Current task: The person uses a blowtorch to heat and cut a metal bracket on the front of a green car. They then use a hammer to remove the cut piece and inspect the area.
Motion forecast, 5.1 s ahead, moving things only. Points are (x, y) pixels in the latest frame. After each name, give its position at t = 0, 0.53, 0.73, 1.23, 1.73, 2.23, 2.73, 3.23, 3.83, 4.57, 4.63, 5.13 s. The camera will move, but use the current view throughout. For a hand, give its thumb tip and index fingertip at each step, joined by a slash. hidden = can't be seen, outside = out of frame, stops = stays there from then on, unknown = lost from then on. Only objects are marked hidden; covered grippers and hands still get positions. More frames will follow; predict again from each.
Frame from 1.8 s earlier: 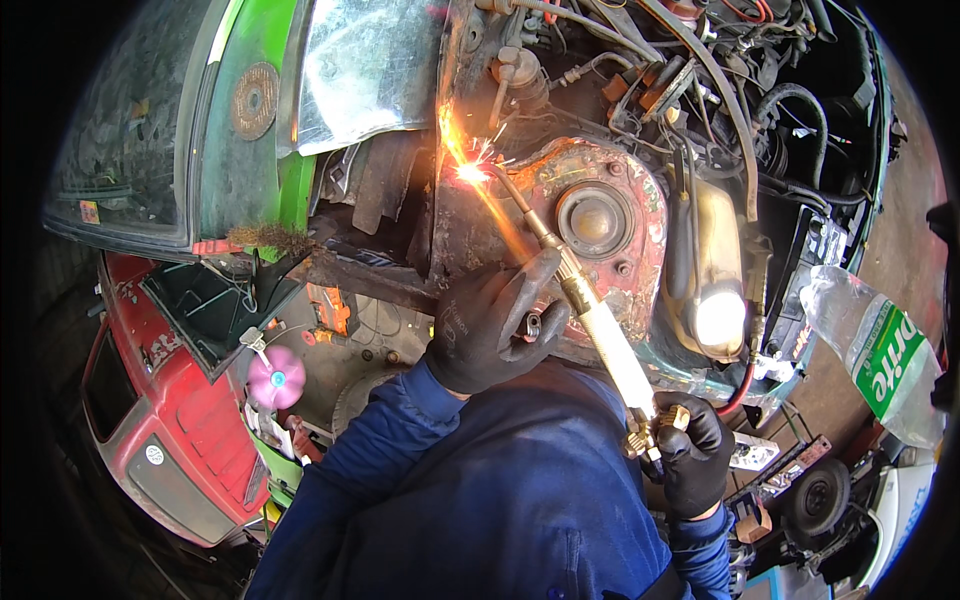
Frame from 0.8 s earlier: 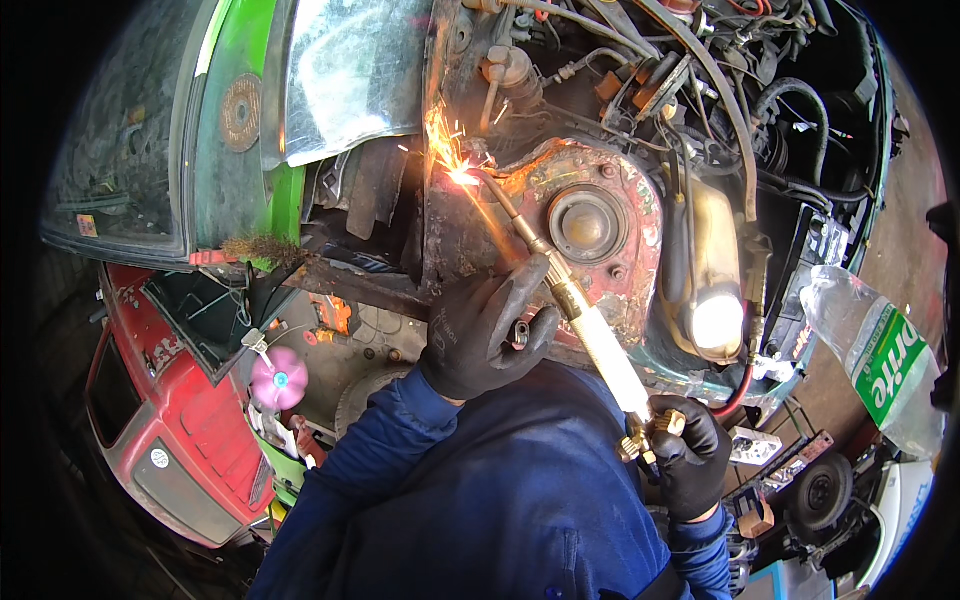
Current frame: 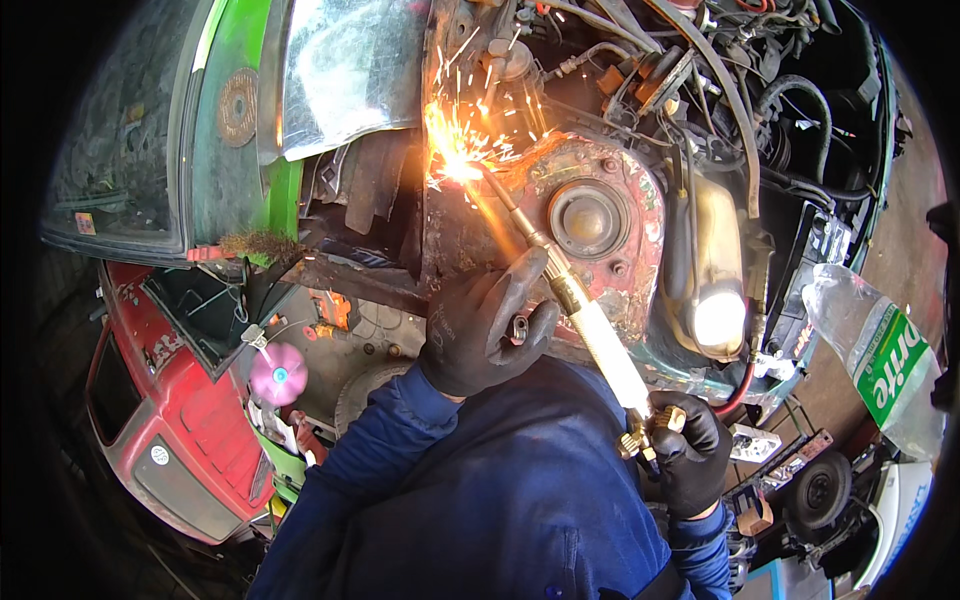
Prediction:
brass gas torch: (579, 309) (578, 302) (578, 300) (588, 312) (584, 307) (581, 305) (581, 304) (583, 305) (616, 289) (607, 539) (573, 564) (515, 585)
right hand: (656, 435)/(653, 400) (665, 428)/(651, 399) (667, 427)/(652, 400) (659, 438)/(664, 406) (663, 431)/(662, 400) (667, 430)/(661, 397) (664, 423)/(659, 396) (665, 430)/(660, 397) (677, 431)/(675, 397) (616, 545)/(642, 470) (607, 554)/(633, 478) (597, 575)/(610, 491)

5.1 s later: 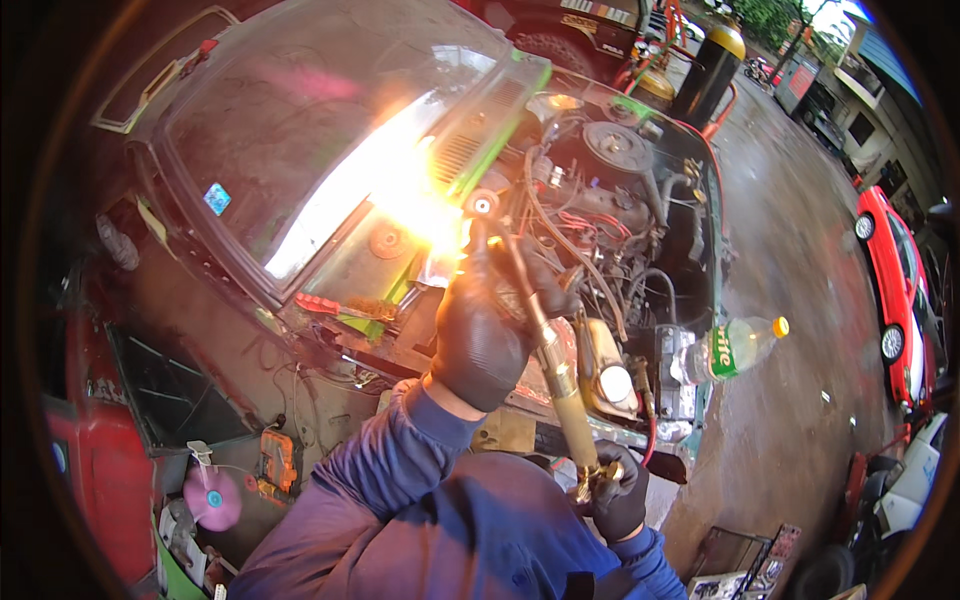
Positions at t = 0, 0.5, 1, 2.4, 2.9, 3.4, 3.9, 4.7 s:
brass gas torch: (558, 375) (626, 344) (646, 338) (452, 396) (499, 407) (399, 465) (361, 471) (359, 437)
small lighter: hidden (552, 386) hidden hidden (531, 373) stops
left hand: (477, 243)/(532, 259) (571, 397)/(575, 371) (543, 387)/(544, 357) (443, 532)/(434, 504) (470, 491)/(474, 467) (348, 429)/(378, 459) (245, 467)/(321, 479) (254, 386)/(307, 390)
right hand: (602, 478)/(585, 452) (619, 466)/(639, 426) (650, 460)/(652, 425) (478, 511)/(493, 484) (536, 495)/(534, 473) (476, 501)/(471, 476) (447, 491)/(445, 492) (449, 467)/(448, 478)

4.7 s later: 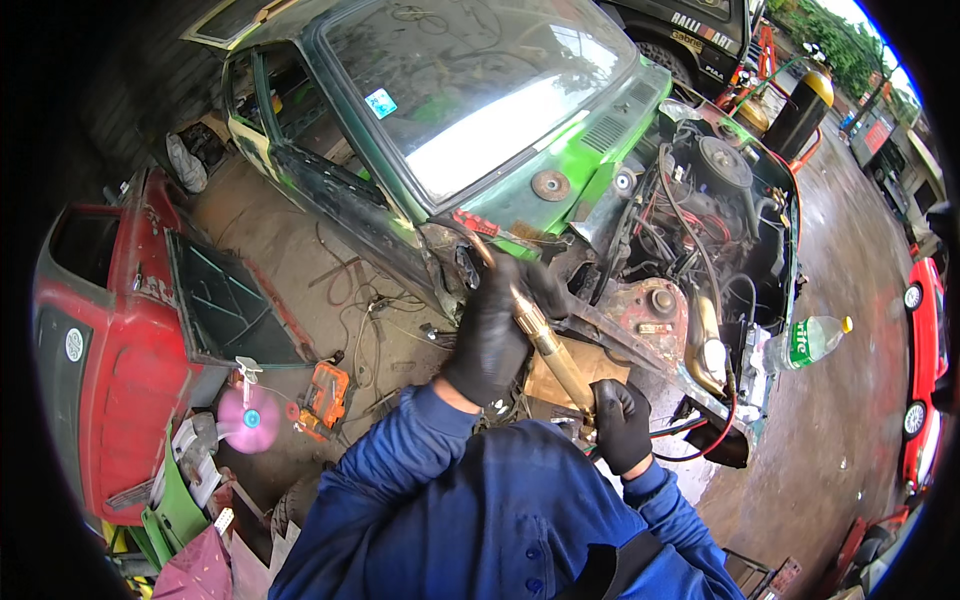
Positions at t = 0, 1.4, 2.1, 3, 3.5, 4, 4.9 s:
brass gas torch: (543, 336) (542, 348) (539, 349) (539, 346) (537, 351) (534, 344) (525, 370)
left hand: (479, 251)/(524, 271) (442, 234)/(461, 212) (457, 248)/(490, 238) (488, 252)/(538, 299) (521, 264)/(523, 333) (403, 251)/(460, 239) (514, 287)/(517, 361)
right hand: (601, 386)/(589, 402) (600, 396)/(596, 398) (594, 404)/(595, 398) (583, 406)/(579, 411) (569, 416)/(571, 415) (566, 412)/(582, 394) (583, 399)/(578, 418)

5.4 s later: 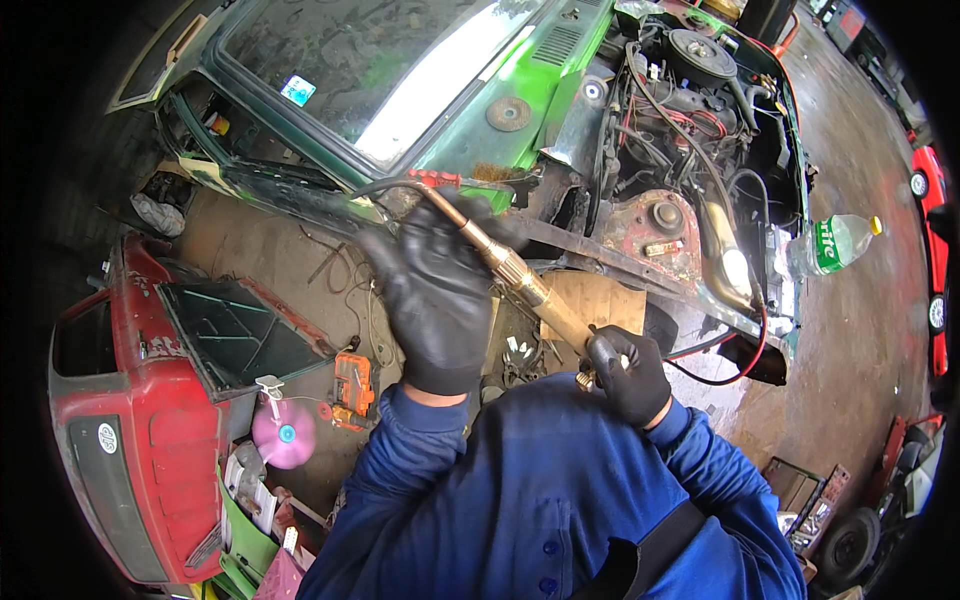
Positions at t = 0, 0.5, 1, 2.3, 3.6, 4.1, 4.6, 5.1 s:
brass gas torch: (533, 294) (520, 307) (518, 314) (567, 300) (715, 254) (698, 256) (608, 211) (486, 233)
small lighter: (663, 247) (663, 247) (663, 247) (663, 247) (663, 247) (642, 249) (596, 255) (503, 253)
left hand: (366, 236)/(458, 206) (344, 233)/(405, 211) (348, 235)/(406, 218) (457, 222)/(517, 218) (661, 255)/(655, 229) (648, 254)/(657, 233) (619, 272)/(621, 255) (519, 251)/(522, 262)
right hand: (593, 345)/(587, 355) (578, 357)/(581, 362) (576, 360)/(579, 370) (602, 377)/(605, 364) (737, 324)/(749, 299) (716, 337)/(724, 315) (684, 322)/(682, 269) (571, 348)/(557, 310)

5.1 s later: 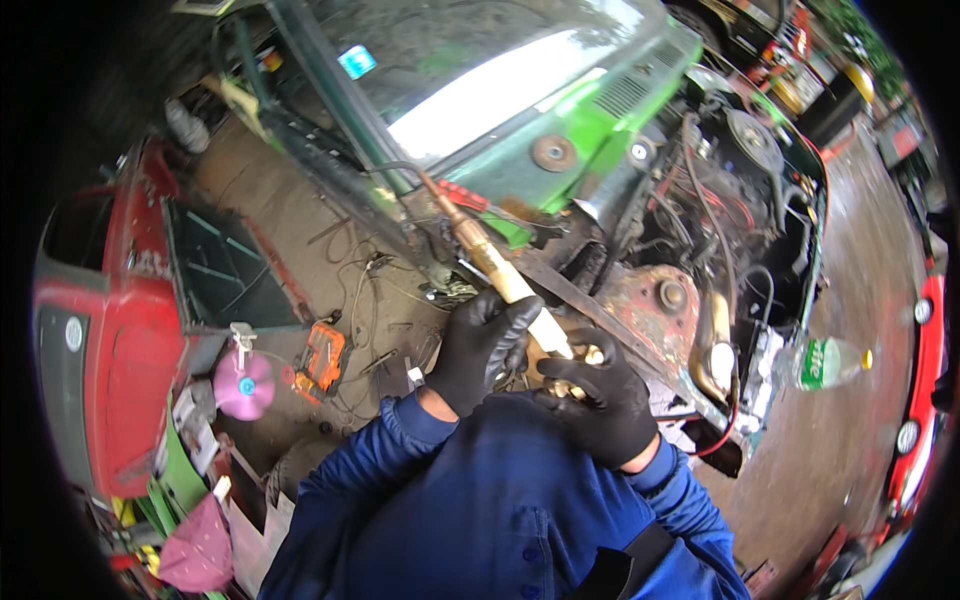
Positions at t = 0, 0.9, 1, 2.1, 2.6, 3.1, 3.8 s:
brass gas torch: (499, 273) (519, 304) (519, 304) (526, 318) (594, 323) (707, 336) (681, 349)
small lighter: (523, 296) (382, 256) (382, 256) (517, 311) (627, 320) (692, 330) (688, 307)
left hand: (525, 301)/(524, 310) (366, 245)/(384, 230) (365, 243)/(384, 230) (516, 323)/(521, 317) (600, 335)/(594, 330) (665, 369)/(667, 344) (657, 347)/(677, 315)
right hand: (546, 405)/(545, 368) (586, 437)/(585, 395) (587, 437)/(584, 393) (605, 418)/(601, 361) (658, 429)/(649, 390) (741, 428)/(737, 409) (715, 428)/(723, 402)

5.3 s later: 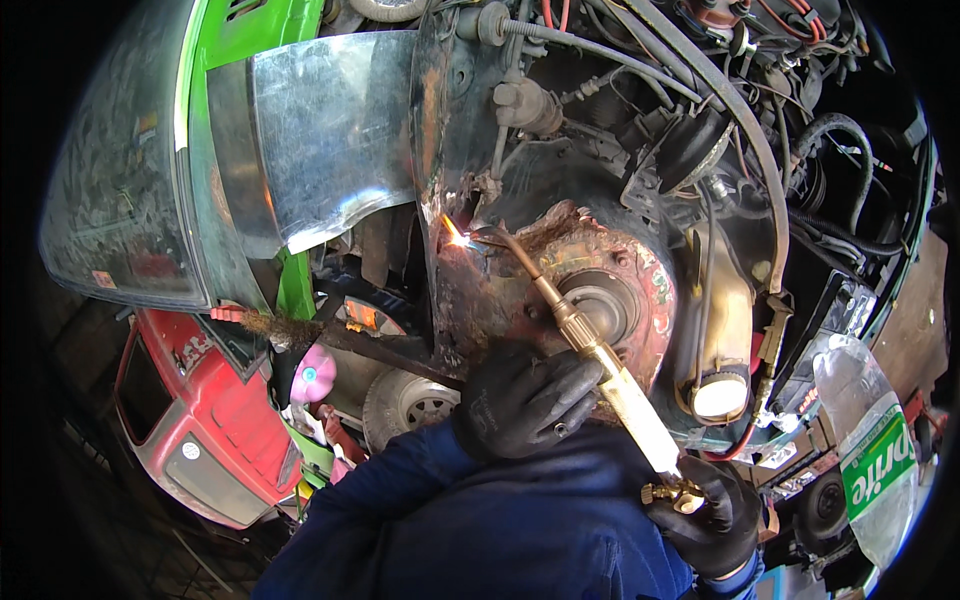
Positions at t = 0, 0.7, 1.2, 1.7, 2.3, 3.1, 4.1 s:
left hand: (583, 395)/(599, 363) (579, 395)/(592, 362) (577, 397)/(590, 365) (576, 400)/(587, 365) (576, 399)/(585, 362) (576, 396)/(581, 357) (576, 398)/(581, 353)

